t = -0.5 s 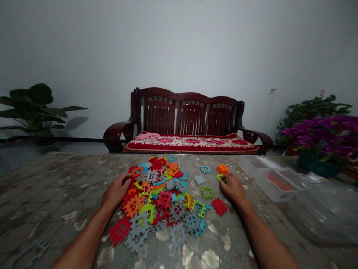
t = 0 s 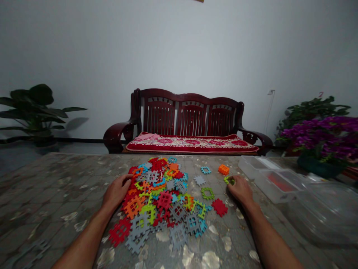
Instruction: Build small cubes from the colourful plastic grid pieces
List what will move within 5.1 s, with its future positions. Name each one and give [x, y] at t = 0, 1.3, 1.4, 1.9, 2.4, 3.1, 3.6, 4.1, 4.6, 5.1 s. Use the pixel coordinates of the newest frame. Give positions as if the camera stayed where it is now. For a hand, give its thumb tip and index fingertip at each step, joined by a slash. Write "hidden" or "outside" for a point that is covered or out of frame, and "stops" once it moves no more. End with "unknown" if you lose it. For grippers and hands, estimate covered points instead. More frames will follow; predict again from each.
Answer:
lime green grid piece: [229, 180] [223, 175] stops
blue grid piece: [183, 177] [183, 177] [183, 177] [183, 177] [183, 177] [185, 177] [192, 174] stops
right hand: [230, 183]/[228, 180] [223, 178]/[224, 172] [222, 178]/[224, 172] [211, 181]/[209, 178] [208, 180]/[203, 175] [189, 183]/[185, 171] [196, 176]/[193, 172] [200, 173]/[200, 168] [197, 175]/[198, 171] [198, 176]/[198, 172]

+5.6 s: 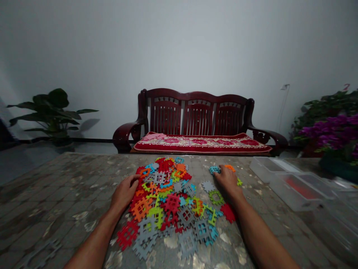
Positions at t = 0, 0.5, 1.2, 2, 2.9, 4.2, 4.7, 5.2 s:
solid bright blue piece: hidden hidden [192, 186] [202, 172] stops
grey grid piece: [185, 186] [185, 186] [189, 187] [203, 195] stops
solid grey piece: [208, 186] [208, 186] [208, 186] [208, 186] [208, 186] [208, 186] [211, 184] [220, 182]
right hand: [216, 172]/[219, 168] [209, 174]/[207, 171] [194, 191]/[194, 190] [210, 178]/[204, 174] [209, 188]/[206, 181] [222, 188]/[216, 185] [212, 187]/[208, 185] [220, 185]/[218, 184]

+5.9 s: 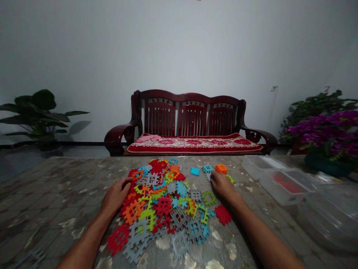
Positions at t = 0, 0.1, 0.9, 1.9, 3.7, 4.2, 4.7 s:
lime green square frame piece: [209, 198] [209, 198] [209, 198] [209, 198] [208, 196] [211, 195] [200, 182]
left hand: [129, 182]/[133, 180] [128, 182]/[133, 180] [129, 183]/[133, 180] [128, 184]/[134, 180] [118, 180]/[118, 180] [122, 184]/[123, 182] [123, 183]/[124, 181]
right hand: [213, 180]/[211, 179] [213, 177]/[210, 177] [200, 182]/[198, 181] [215, 182]/[212, 181] [210, 199]/[208, 192] [214, 193]/[211, 191] [217, 187]/[213, 186]

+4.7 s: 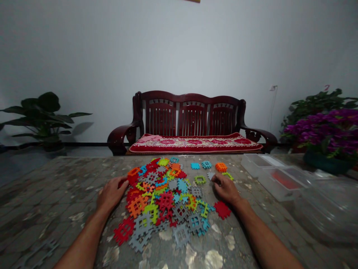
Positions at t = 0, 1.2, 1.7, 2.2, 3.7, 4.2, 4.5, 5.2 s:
grey grid piece: [196, 192] [196, 192] [196, 192] [196, 192] [203, 187] [202, 186] [207, 180] [222, 169]
right hand: [216, 184]/[212, 183] [204, 182]/[202, 176] [217, 180]/[212, 174] [208, 184]/[203, 179] [214, 187]/[206, 182] [206, 193]/[204, 185] [210, 186]/[210, 177] [222, 171]/[227, 166]

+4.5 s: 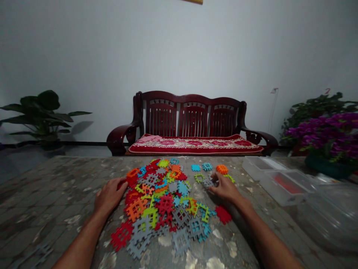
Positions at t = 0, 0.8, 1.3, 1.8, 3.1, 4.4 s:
grey grid piece: [208, 183] [224, 171] [240, 177] [238, 176] hidden [236, 176]
right hand: [211, 188]/[211, 180] [224, 173]/[228, 168] [240, 179]/[244, 173] [235, 176]/[233, 175] [223, 173]/[223, 177] [234, 179]/[233, 173]

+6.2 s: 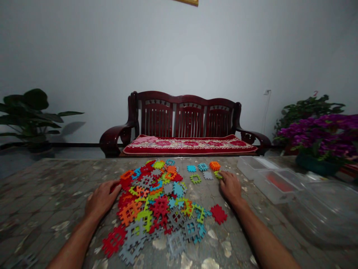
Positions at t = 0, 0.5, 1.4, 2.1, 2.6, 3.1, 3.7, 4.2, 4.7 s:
light blue grid piece: [178, 189] [178, 189] [178, 189] [191, 179] [202, 182] [202, 182] [204, 166] stops
right hand: [223, 180]/[218, 173] [230, 179]/[228, 175] [181, 195]/[177, 181] [194, 180]/[194, 182] [207, 184]/[204, 177] [203, 187]/[203, 176] [207, 168]/[209, 162] [203, 168]/[208, 163] [203, 169]/[206, 164]

